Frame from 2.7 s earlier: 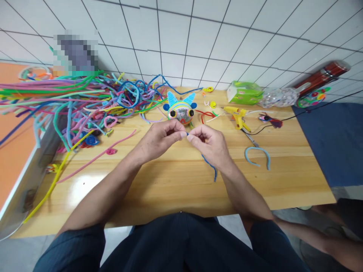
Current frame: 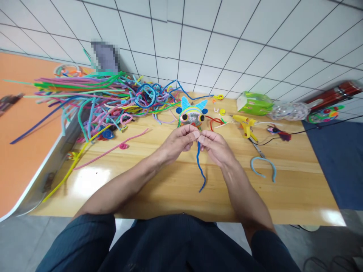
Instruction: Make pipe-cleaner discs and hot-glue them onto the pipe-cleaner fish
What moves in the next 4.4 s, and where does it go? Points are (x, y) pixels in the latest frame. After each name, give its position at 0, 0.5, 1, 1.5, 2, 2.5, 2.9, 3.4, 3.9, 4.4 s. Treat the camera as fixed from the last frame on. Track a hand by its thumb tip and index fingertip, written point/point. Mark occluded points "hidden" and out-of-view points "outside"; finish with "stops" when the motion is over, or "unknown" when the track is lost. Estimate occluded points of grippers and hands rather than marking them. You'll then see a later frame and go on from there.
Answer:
dark blue pipe cleaner: (198, 160) (213, 165) (208, 161) (207, 157) (213, 157) (199, 147) (211, 148) (208, 146) (210, 149) (212, 152)
left hand: (204, 133)/(196, 137) (207, 146)/(196, 146) (206, 135)/(199, 140) (210, 137)/(200, 138) (208, 139)/(203, 137) (213, 121)/(204, 127) (215, 132)/(211, 131) (208, 125)/(203, 130) (206, 130)/(203, 135) (206, 133)/(206, 134)
right hand: (196, 138)/(200, 142) (201, 144)/(206, 148) (200, 138)/(203, 143) (201, 137)/(204, 142) (204, 140)/(208, 144) (204, 127)/(204, 129) (212, 131)/(212, 135) (206, 130)/(206, 132) (208, 132)/(206, 135) (209, 134)/(208, 137)

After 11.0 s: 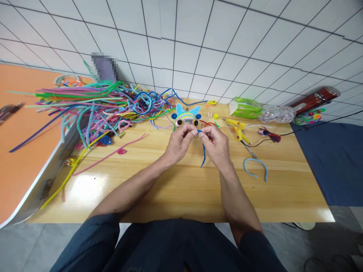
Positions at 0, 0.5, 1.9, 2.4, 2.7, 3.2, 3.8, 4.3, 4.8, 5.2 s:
dark blue pipe cleaner: (204, 150) (205, 154) (202, 147) (202, 146) (199, 132) (201, 144) (202, 144) (198, 132) stops

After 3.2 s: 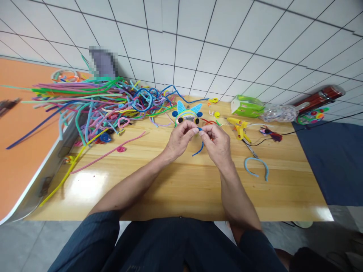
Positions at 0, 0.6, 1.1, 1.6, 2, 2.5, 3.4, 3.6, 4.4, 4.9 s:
dark blue pipe cleaner: (202, 143) (203, 143) (199, 131) (199, 131) (200, 132) (200, 131) (200, 131) stops

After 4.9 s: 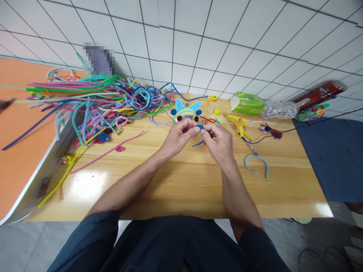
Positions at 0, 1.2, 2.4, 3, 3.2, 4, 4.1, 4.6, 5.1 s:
right hand: (201, 130)/(200, 135) (200, 129)/(199, 132) (201, 131)/(198, 134) (200, 129)/(197, 131) (200, 129)/(197, 130) (201, 129)/(198, 133) (200, 129)/(197, 133) (199, 127)/(197, 127) (200, 129)/(198, 131)

